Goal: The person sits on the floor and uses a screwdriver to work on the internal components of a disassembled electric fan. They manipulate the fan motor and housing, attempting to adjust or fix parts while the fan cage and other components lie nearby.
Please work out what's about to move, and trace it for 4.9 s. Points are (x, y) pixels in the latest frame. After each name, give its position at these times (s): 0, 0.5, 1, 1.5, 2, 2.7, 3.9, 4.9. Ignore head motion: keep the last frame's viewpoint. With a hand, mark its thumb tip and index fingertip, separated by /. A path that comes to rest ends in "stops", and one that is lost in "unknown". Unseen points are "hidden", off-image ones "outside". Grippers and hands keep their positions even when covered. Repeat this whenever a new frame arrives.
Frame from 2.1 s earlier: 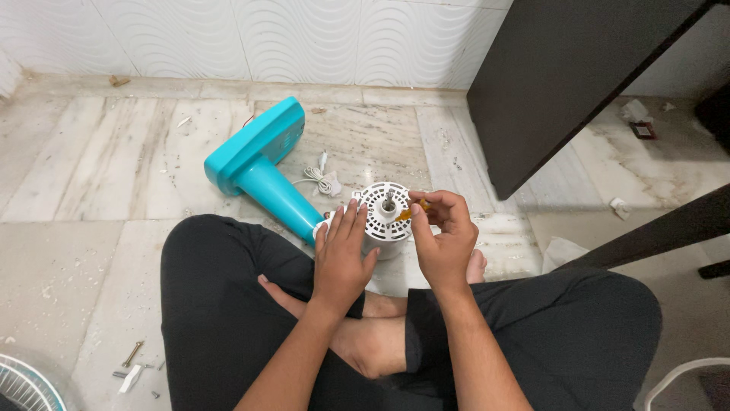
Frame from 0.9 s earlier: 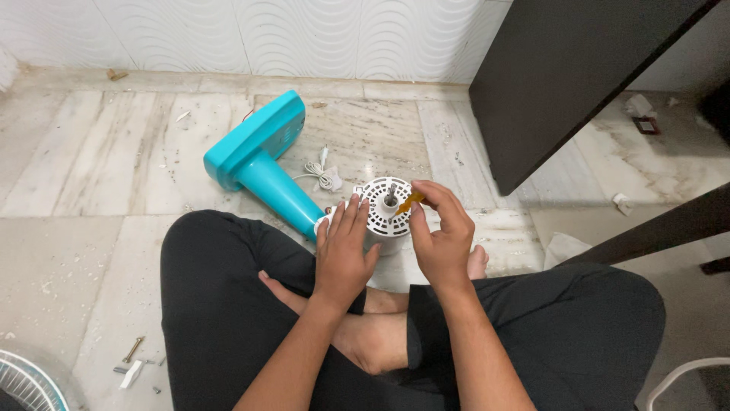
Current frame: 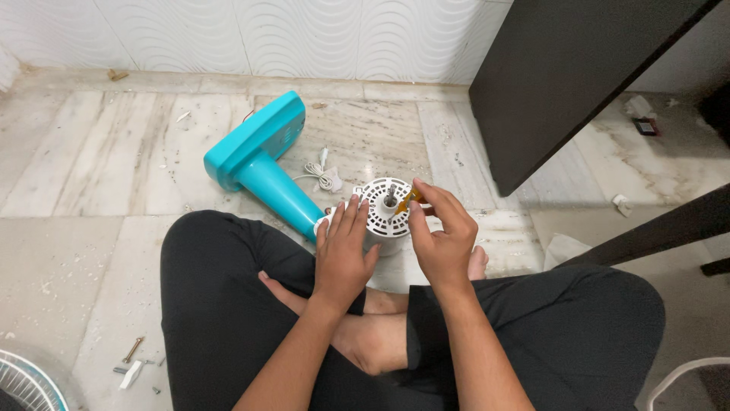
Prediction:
yellow-handled screwdriver: (406, 201) (407, 200) (407, 204) (431, 200) (428, 210) stops
left hand: (377, 248)/(364, 203) (378, 247)/(364, 203) (377, 248)/(363, 203) (382, 251)/(374, 206) (385, 252)/(382, 216) stops
right hand: (412, 203)/(414, 179) (417, 201)/(421, 178) (412, 201)/(419, 187) (447, 194)/(456, 183) (454, 201)/(459, 199) (456, 207)/(458, 200) stops

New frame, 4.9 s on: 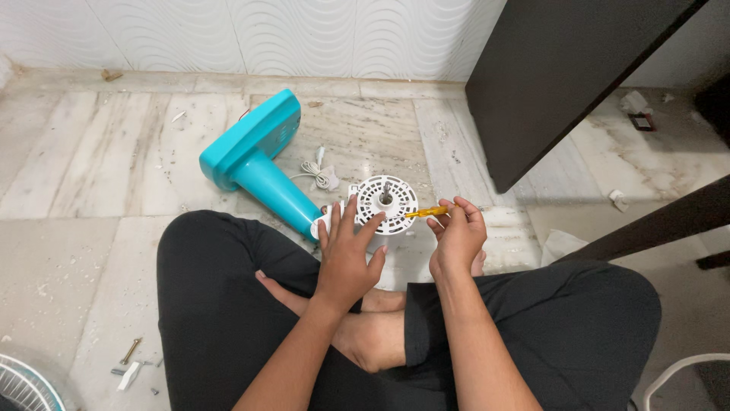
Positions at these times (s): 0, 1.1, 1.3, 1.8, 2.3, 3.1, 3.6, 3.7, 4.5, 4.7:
yellow-handled screwdriver: (427, 212) (429, 213) (426, 216) (442, 233) (426, 220) hidden hidden hidden hidden hidden
right hand: (453, 207)/(456, 199) (455, 211)/(458, 203) (451, 213)/(453, 204) (458, 209)/(451, 198) (401, 226)/(407, 219) (405, 219)/(412, 219) (402, 218)/(410, 219) (401, 219)/(409, 219) (394, 226)/(405, 229) (399, 221)/(407, 224)

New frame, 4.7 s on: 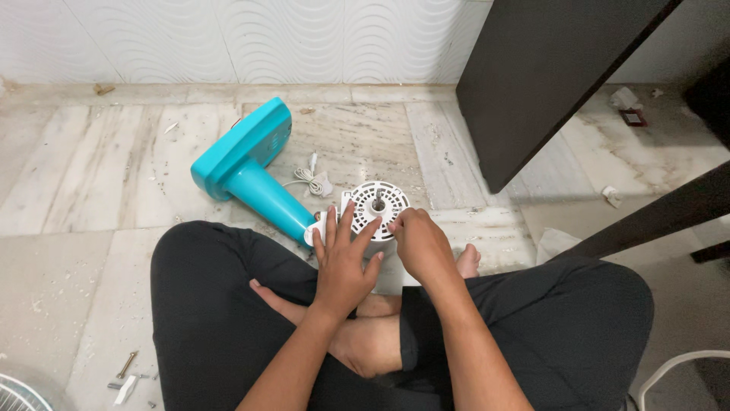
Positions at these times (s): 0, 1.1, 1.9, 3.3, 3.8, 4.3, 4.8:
yellow-handled screwdriver: hidden (504, 225) (484, 251) (475, 218) (442, 188) (427, 183) (421, 189)
left hand: (380, 257)/(380, 220) (456, 195)/(458, 183) (455, 226)/(453, 227) (455, 251)/(454, 234) (374, 243)/(377, 222) (381, 239)/(356, 207) (385, 240)/(360, 206)
right hand: (393, 225)/(401, 228) (458, 187)/(458, 195) (479, 223)/(472, 224) (490, 191)/(487, 185) (458, 165)/(455, 160) (434, 180)/(449, 154) (423, 189)/(428, 164)

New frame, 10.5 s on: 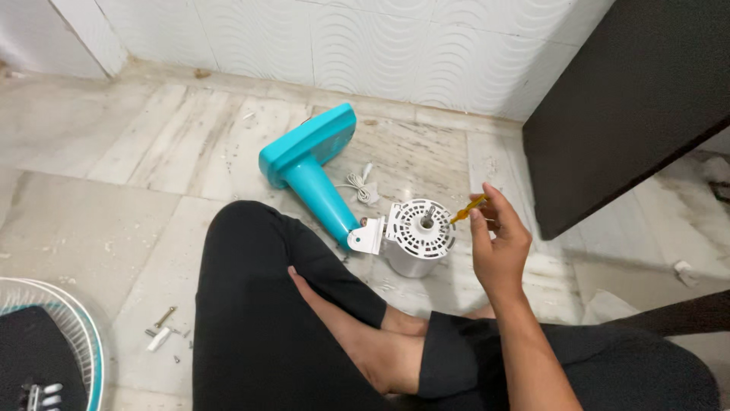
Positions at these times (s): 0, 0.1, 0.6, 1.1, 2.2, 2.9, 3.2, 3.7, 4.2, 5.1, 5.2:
left hand: (610, 344)/(622, 308) (613, 344)/(628, 312) (429, 224)/(412, 185) (435, 249)/(422, 214) (433, 252)/(422, 216) (433, 252)/(404, 203) stops
right hand: (474, 212)/(485, 183) (473, 210)/(485, 181) (464, 214)/(483, 184) (466, 210)/(474, 185) (456, 212)/(468, 185) (459, 212)/(466, 193) (466, 210)/(466, 189) (468, 209)/(474, 188) (466, 211)/(470, 194) stops

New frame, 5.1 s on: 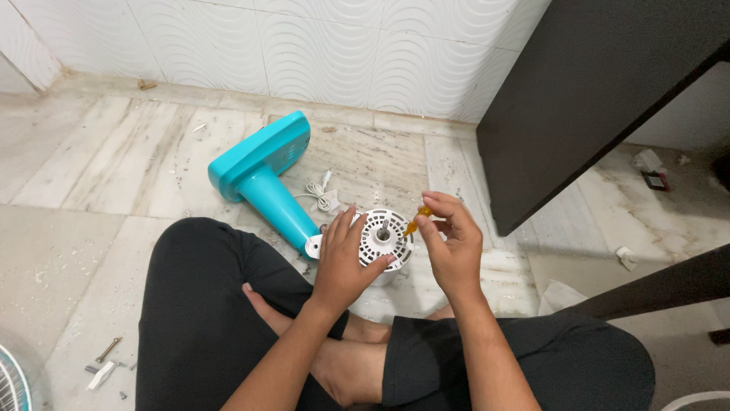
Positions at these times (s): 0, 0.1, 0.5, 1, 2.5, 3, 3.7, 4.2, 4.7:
right hand: (420, 218)/(424, 201) (417, 218)/(422, 205) (415, 221)/(421, 205) (424, 216)/(425, 197) (419, 221)/(427, 207) (422, 220)/(429, 205) (419, 224)/(426, 210) (422, 226)/(434, 213) (426, 229)/(432, 214)

